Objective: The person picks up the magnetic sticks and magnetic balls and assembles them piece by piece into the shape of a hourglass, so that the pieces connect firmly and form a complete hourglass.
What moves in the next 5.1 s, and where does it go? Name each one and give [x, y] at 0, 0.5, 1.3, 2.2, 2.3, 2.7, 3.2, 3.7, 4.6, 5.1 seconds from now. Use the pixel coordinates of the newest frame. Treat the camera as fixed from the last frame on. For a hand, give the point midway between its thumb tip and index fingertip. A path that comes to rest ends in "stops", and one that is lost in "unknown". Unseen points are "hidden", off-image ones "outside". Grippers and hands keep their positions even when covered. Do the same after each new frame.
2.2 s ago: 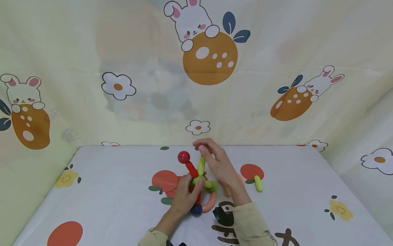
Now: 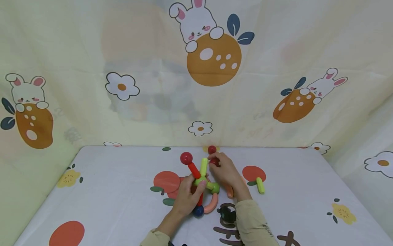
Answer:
red magnetic ball: [214, 162] [214, 156] [212, 152] [208, 151] [208, 151] [207, 151] stops
right hand: [215, 160] [216, 154] [216, 148] [213, 146] [212, 146] [211, 146] [211, 147] [210, 148] [243, 168] [245, 176]

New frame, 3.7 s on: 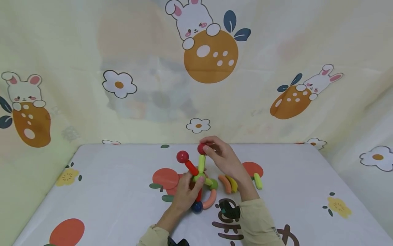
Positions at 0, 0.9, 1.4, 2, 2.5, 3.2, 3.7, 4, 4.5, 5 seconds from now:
pink curved magnetic stick: hidden [241, 183] [240, 181] [240, 178] [240, 170] [234, 160] [230, 156] [227, 152] [222, 145] [218, 139]
right hand: [208, 145] [241, 165] [243, 172] [242, 170] [241, 162] [236, 152] [234, 147] [232, 145] [227, 138] [224, 133]

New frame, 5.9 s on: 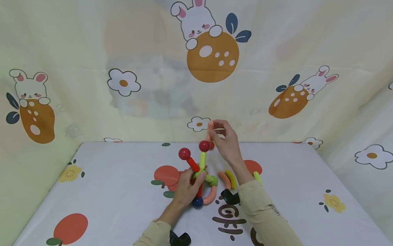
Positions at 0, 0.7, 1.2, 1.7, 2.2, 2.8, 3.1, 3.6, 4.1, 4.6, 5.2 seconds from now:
pink curved magnetic stick: [209, 131] [203, 130] [191, 137] [192, 145] [191, 145] [194, 145] stops
right hand: [216, 126] [207, 125] [198, 135] [199, 140] [200, 140] [202, 139] [213, 136] [228, 144] [240, 152] [251, 161] [259, 176]

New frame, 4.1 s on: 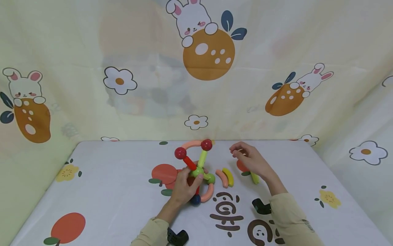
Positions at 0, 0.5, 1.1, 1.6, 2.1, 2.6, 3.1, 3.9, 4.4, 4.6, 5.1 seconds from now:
lime green magnetic stick: [255, 178] [255, 178] [254, 174] [254, 174] [252, 170] [246, 168] [238, 168] [228, 168] [221, 168] [218, 168] [213, 168]
right hand: [237, 150] [248, 159] [256, 174] [257, 173] [255, 169] [249, 165] [242, 166] [234, 165] [228, 165] [225, 165] [221, 166]

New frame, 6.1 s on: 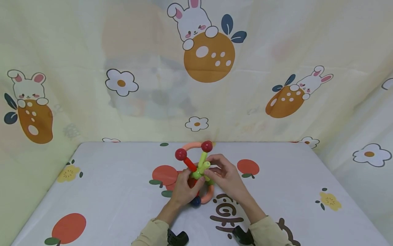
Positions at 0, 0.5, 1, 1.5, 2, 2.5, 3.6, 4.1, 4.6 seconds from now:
right hand: [212, 165] [211, 165] [213, 166] [222, 158] [223, 152] [219, 146] [212, 145] [216, 144] [223, 147]

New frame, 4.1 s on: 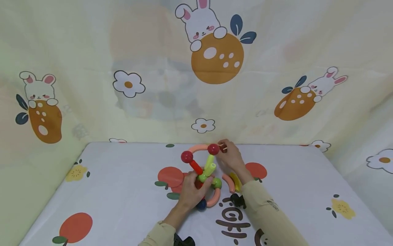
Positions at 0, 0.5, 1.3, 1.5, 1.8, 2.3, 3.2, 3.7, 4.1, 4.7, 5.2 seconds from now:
red magnetic ball: [223, 148] [224, 153] [228, 153] [228, 153] [229, 153] [223, 154] [217, 161] [214, 162] stops
right hand: [222, 146] [229, 149] [234, 150] [235, 150] [236, 150] [231, 151] [224, 160] [222, 162] [221, 162] [225, 159] [228, 158]

